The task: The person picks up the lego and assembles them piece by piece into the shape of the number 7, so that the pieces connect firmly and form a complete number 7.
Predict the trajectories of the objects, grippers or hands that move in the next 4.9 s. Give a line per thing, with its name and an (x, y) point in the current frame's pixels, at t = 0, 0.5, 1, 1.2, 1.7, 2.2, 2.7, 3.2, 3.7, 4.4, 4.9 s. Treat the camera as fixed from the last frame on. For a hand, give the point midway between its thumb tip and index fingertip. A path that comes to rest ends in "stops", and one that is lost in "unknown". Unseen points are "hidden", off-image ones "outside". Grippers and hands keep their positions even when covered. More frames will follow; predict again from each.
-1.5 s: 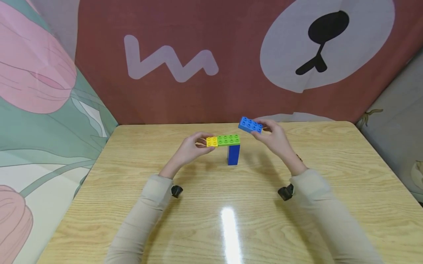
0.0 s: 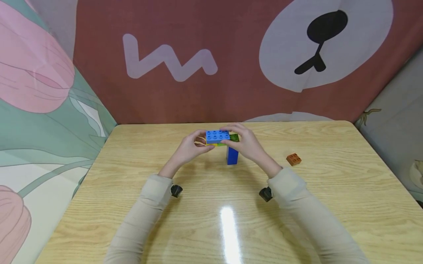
right hand: (222, 136) (222, 137) (218, 143) (217, 142) (218, 141) (218, 140) (220, 141) (225, 140) stops

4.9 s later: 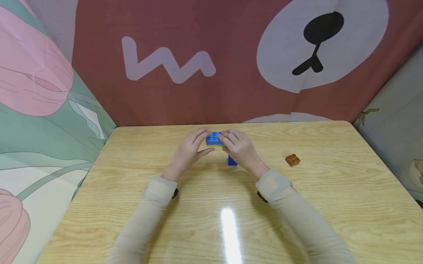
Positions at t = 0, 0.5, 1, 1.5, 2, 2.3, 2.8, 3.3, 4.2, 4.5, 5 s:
orange-brown 2x2 brick: (293, 160) (293, 160) (293, 160) (293, 160) (293, 160) (293, 160) (293, 160) (293, 159) (287, 147) (277, 135) (254, 128)
right hand: (222, 140) (222, 140) (221, 142) (246, 125) (273, 127) (280, 137) (292, 145) (297, 155) (288, 145) (280, 133) (257, 126)

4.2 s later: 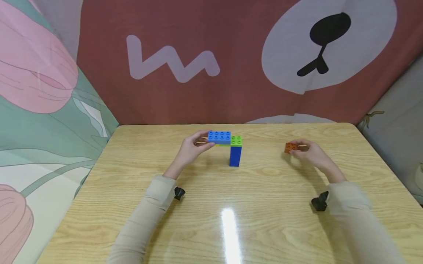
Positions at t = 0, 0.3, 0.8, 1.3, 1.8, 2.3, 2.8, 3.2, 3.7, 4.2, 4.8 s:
orange-brown 2x2 brick: (291, 148) (281, 136) (259, 129) (243, 134) (237, 136) (237, 137) (238, 137) (237, 137) (237, 137) (238, 137) (240, 139)
left hand: (214, 137) (214, 137) (214, 137) (214, 137) (214, 137) (215, 137) (216, 134) (230, 143) stops
right hand: (291, 146) (283, 134) (261, 127) (244, 132) (238, 135) (238, 136) (239, 135) (238, 135) (239, 135) (240, 138) (240, 142)

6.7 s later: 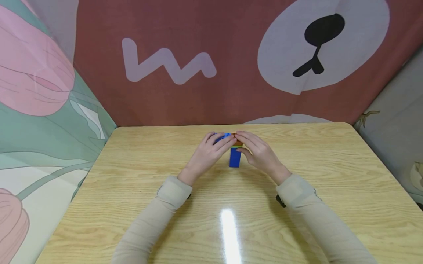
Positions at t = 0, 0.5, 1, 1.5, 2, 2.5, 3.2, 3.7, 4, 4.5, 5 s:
light blue 2x4 brick: (223, 138) (223, 138) (223, 138) (223, 138) (223, 138) (220, 138) (220, 135) (218, 136) (217, 137) (216, 141) (216, 144)
dark blue brick column with green plate: (235, 155) (235, 155) (235, 155) (235, 155) (235, 155) (235, 154) (235, 154) (235, 158) (234, 160) (233, 163) (233, 166)
left hand: (231, 142) (231, 142) (231, 142) (231, 143) (219, 138) (214, 140) (214, 136) (212, 136) (211, 138) (209, 142) (210, 145)

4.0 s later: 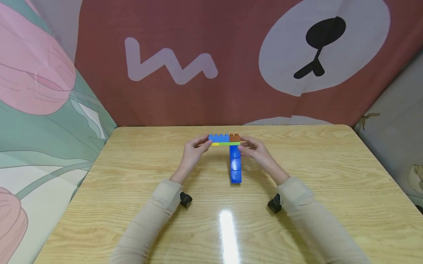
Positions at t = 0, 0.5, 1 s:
right hand: (241, 142) (240, 148) (239, 151)

